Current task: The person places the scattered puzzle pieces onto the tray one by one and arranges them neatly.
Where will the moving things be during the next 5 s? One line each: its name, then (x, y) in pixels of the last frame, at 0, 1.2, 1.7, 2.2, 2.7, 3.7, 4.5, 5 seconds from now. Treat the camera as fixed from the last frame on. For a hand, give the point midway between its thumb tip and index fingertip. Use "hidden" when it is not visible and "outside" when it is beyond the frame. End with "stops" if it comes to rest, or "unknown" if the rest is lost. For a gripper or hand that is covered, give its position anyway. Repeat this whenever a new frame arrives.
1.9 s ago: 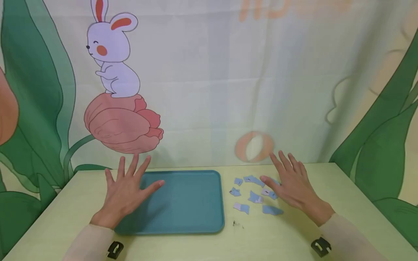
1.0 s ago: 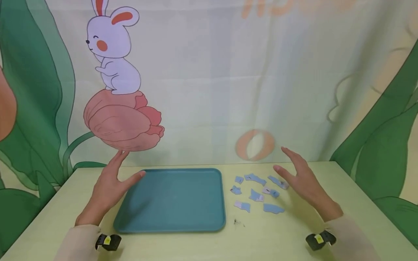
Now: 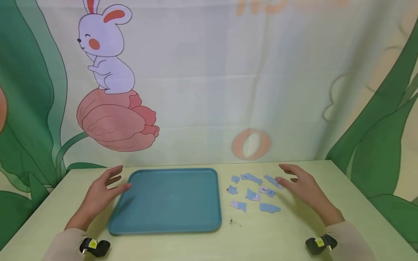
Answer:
long narrow blue puzzle piece with pink end: (273, 181) (273, 181) (273, 181) (271, 179) (272, 180) (276, 181) (244, 173) (216, 169)
left hand: (134, 171) (134, 181) stops
right hand: (272, 168) (274, 173) (271, 176) (270, 179) (270, 179) (275, 180) (246, 173) (219, 169)

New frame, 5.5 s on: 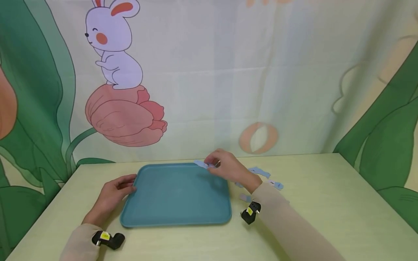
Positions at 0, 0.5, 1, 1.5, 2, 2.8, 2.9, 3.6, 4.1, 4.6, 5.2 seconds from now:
long narrow blue puzzle piece with pink end: (203, 165) (186, 169) (174, 171) (168, 174) (159, 173) (154, 172) stops
right hand: (207, 164) (191, 167) (181, 169) (175, 172) (168, 169) (163, 167) (162, 167) (161, 168) (163, 166) (181, 159) (209, 157)

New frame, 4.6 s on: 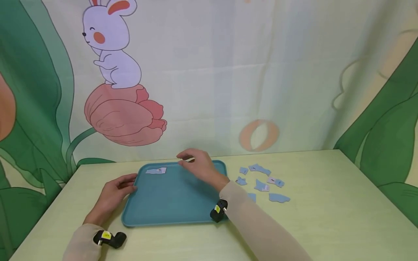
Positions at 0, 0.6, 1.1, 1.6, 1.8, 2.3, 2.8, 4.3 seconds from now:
right hand: (181, 158) (209, 155) (226, 155) (244, 151) (249, 152) (255, 159) (256, 163) (258, 165)

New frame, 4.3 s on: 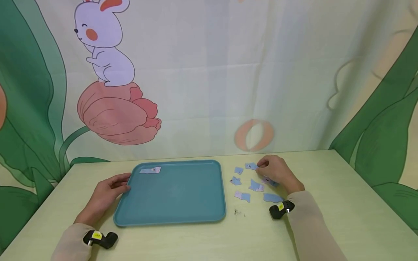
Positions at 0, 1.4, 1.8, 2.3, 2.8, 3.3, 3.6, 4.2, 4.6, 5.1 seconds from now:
arched jagged blue puzzle piece: (252, 167) (248, 162) (240, 161) (229, 163) (212, 163) (195, 163) (184, 163) (178, 167) (177, 168) (173, 169)
right hand: (253, 165) (249, 160) (243, 160) (233, 162) (218, 161) (201, 161) (192, 161) (185, 165) (184, 166) (181, 166)

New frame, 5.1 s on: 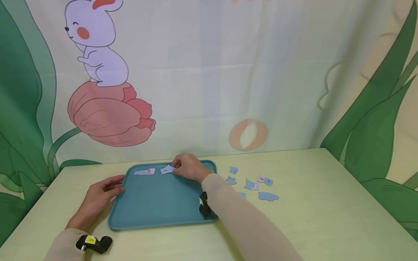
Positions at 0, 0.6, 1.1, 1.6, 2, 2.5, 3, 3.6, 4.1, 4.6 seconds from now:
right hand: (176, 167) (174, 166) (173, 166) (174, 166) (185, 161) (204, 159) (217, 159) (230, 159) (233, 163) (232, 166)

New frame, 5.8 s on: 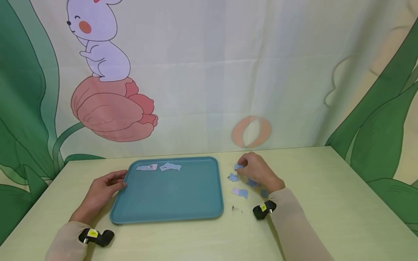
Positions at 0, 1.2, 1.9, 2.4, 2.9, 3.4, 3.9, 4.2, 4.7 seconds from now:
small squarish blue puzzle piece: (238, 167) (229, 161) (205, 159) (193, 162) (189, 164) stops
right hand: (236, 165) (228, 159) (204, 158) (195, 160) (191, 162) (190, 163) (189, 163) (190, 163) (193, 157)

